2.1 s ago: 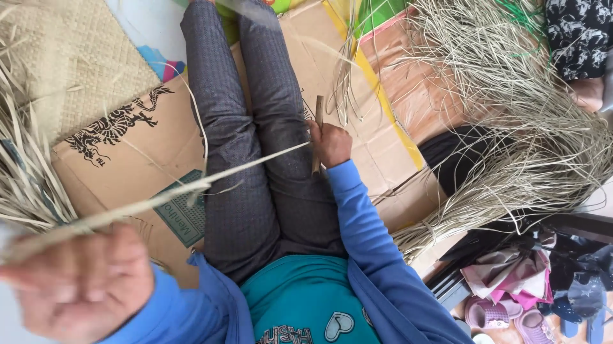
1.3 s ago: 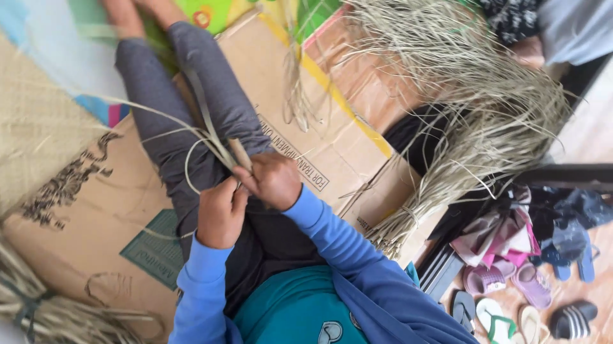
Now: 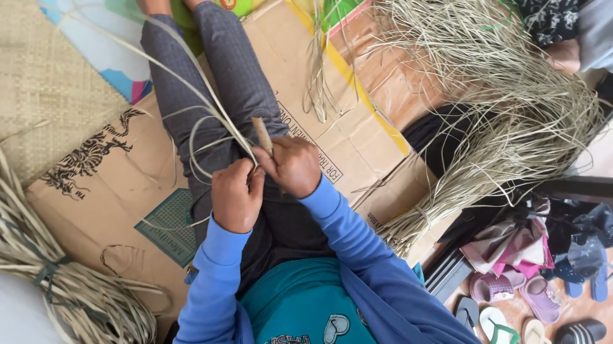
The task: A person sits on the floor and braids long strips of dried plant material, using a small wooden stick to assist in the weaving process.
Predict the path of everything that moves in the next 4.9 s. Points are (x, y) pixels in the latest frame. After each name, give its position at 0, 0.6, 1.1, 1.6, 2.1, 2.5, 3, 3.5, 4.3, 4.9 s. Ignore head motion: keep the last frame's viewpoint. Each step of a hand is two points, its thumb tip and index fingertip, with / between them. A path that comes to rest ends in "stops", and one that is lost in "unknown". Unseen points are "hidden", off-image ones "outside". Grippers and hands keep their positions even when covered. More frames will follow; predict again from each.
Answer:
small wooden stick: (269, 155) (289, 133) (271, 155) (279, 143) (291, 130) (319, 119) (303, 143) (295, 159) (273, 164) (278, 156)
small bunch of dried plant strips: (235, 136) (119, 199) (233, 139) (230, 164) (99, 231) (239, 153) (269, 168) (267, 169) (233, 129) (254, 118)
left hand: (263, 165)/(255, 182) (79, 211)/(88, 199) (260, 162)/(255, 177) (255, 179)/(253, 185) (108, 246)/(105, 244) (250, 176)/(259, 173) (270, 180)/(263, 205) (273, 186)/(266, 209) (275, 180)/(274, 192) (265, 171)/(265, 174)
right hand: (254, 149)/(274, 158) (277, 124)/(295, 140) (253, 151)/(277, 162) (265, 136)/(283, 151) (280, 120)/(296, 134) (313, 104)/(309, 131) (299, 131)/(280, 151) (286, 151)/(270, 163) (256, 165)/(285, 170) (265, 152)/(288, 168)

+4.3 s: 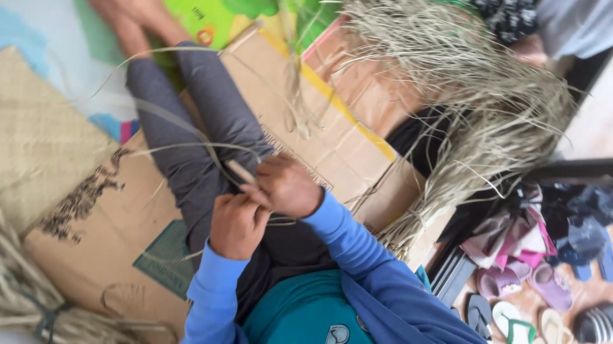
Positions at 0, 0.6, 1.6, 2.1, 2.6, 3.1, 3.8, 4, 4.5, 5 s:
small wooden stick: (257, 185) (260, 177) (298, 139) (270, 170) (273, 156) (300, 156) (281, 174) (263, 176) (252, 195) (272, 178)
small bunch of dried plant strips: (216, 158) (235, 146) (149, 213) (233, 154) (215, 194) (117, 232) (202, 186) (204, 185) (206, 177) (199, 178)
left hand: (262, 201)/(263, 212) (252, 193)/(253, 196) outside (263, 183)/(259, 188) (236, 210)/(247, 216) (134, 245)/(145, 237) (227, 197)/(236, 201) (222, 192)/(238, 193) (218, 186)/(231, 180) (215, 187)/(227, 184)
right hand: (240, 188)/(269, 190) (248, 175)/(272, 187) (287, 130)/(299, 150) (251, 168)/(277, 177) (258, 151)/(283, 164) (312, 128)/(287, 139) (284, 147)/(269, 160) (268, 171)/(263, 162) (258, 201)/(253, 204) (264, 181)/(260, 177)

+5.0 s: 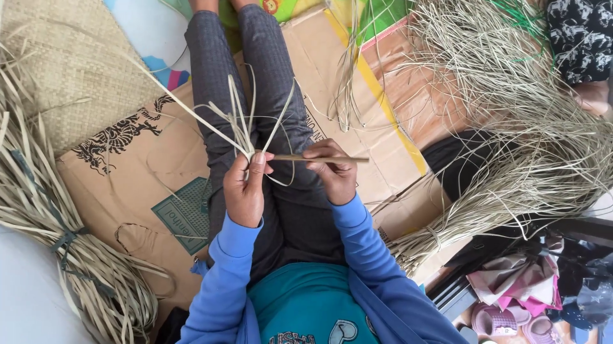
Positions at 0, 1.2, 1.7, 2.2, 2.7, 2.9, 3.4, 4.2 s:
small wooden stick: (316, 160) (309, 165) (324, 154) (321, 143) (309, 157) (306, 154) (323, 141) (306, 158)
small bunch of dried plant strips: (247, 141) (235, 145) (268, 144) (230, 170) (267, 142) (270, 136) (247, 166) (273, 146)
left hand: (261, 155)/(271, 154) (249, 152)/(261, 148) (296, 167)/(287, 182) (236, 209)/(230, 189) (289, 154)/(287, 164) (294, 161)/(286, 171) (274, 185)/(280, 187) (295, 164)/(283, 182)
right hand: (308, 161)/(305, 155) (299, 164)/(305, 163) (316, 152)/(304, 155) (310, 129)/(326, 148) (294, 147)/(310, 168) (289, 146)/(311, 163) (309, 129)/(329, 147) (290, 148)/(312, 162)

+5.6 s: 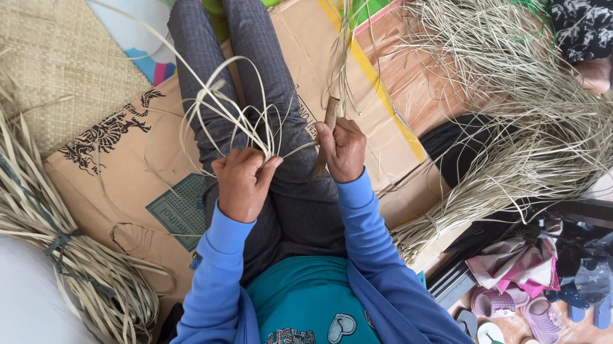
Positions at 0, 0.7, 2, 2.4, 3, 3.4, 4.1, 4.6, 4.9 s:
small wooden stick: (327, 137) (311, 155) (323, 124) (312, 135) (310, 132) (341, 116) (352, 156) (317, 157) (304, 162)
small bunch of dried plant strips: (254, 136) (264, 134) (174, 164) (225, 137) (264, 134) (263, 144) (284, 141) (276, 136) (274, 130)
left hand: (283, 159)/(268, 174) (291, 156)/(284, 163) (169, 192)/(174, 202) (263, 138)/(256, 136) (292, 152)/(282, 167) (297, 165)/(285, 177) (318, 176)/(307, 177) (306, 178)/(297, 173) (298, 168)/(287, 163)
right hand: (317, 124)/(320, 144) (301, 133)/(318, 154) (315, 108)/(329, 128) (298, 123)/(316, 143) (295, 123)/(313, 135) (329, 101)/(343, 120) (343, 144)/(334, 164) (298, 159)/(325, 160) (289, 159)/(314, 166)

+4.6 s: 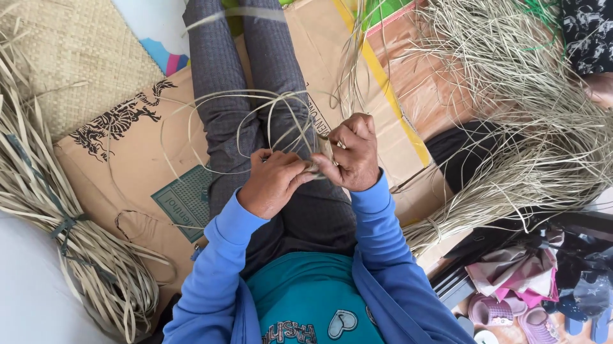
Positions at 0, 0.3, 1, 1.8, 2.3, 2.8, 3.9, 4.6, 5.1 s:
small wooden stick: (328, 156) (314, 161) (364, 125) (324, 136) (337, 137) (327, 145) (363, 151) (330, 137) (308, 148)
small bunch of dried plant strips: (287, 134) (286, 129) (218, 165) (276, 141) (186, 134) (293, 126) (288, 144) (166, 138) (278, 129)
left hand: (314, 177)/(305, 173) (307, 167)/(296, 162) (25, 234)/(39, 256) (294, 166)/(296, 176) (199, 133)/(214, 139) (319, 152)/(306, 160) (305, 167)/(298, 176) (160, 136)/(170, 138) (299, 154)/(287, 166)
right hand: (309, 156)/(335, 160) (300, 157)/(323, 166) (361, 107)/(364, 128) (312, 123)/(330, 140) (326, 121)/(332, 147) (313, 133)/(332, 156) (373, 134)/(350, 148) (320, 122)/(332, 143) (293, 137)/(312, 152)

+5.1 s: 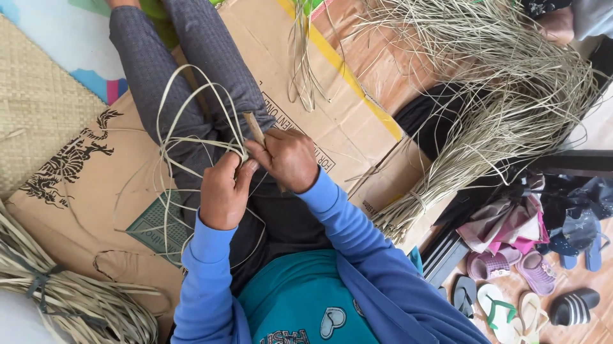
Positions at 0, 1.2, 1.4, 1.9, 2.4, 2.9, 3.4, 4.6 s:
small wooden stick: (265, 151) (305, 144) (276, 150) (267, 150) (307, 123) (271, 154) (295, 130) (252, 165)
small bunch of dried plant strips: (228, 139) (238, 146) (244, 152) (246, 164) (126, 174) (236, 140) (149, 238) (233, 153)
left hand: (255, 160)/(246, 174) (246, 167)/(257, 174) (250, 171)/(254, 188) (246, 187)/(247, 214) outside (261, 168)/(254, 183) (59, 277)/(86, 247) (252, 180)/(242, 200)
right hand: (246, 143)/(271, 154) (301, 135)/(293, 154) (266, 142)/(258, 149) (250, 141)/(280, 151) (298, 108)/(312, 129) (252, 148)/(277, 156) (283, 116)/(301, 134) (237, 163)/(261, 167)

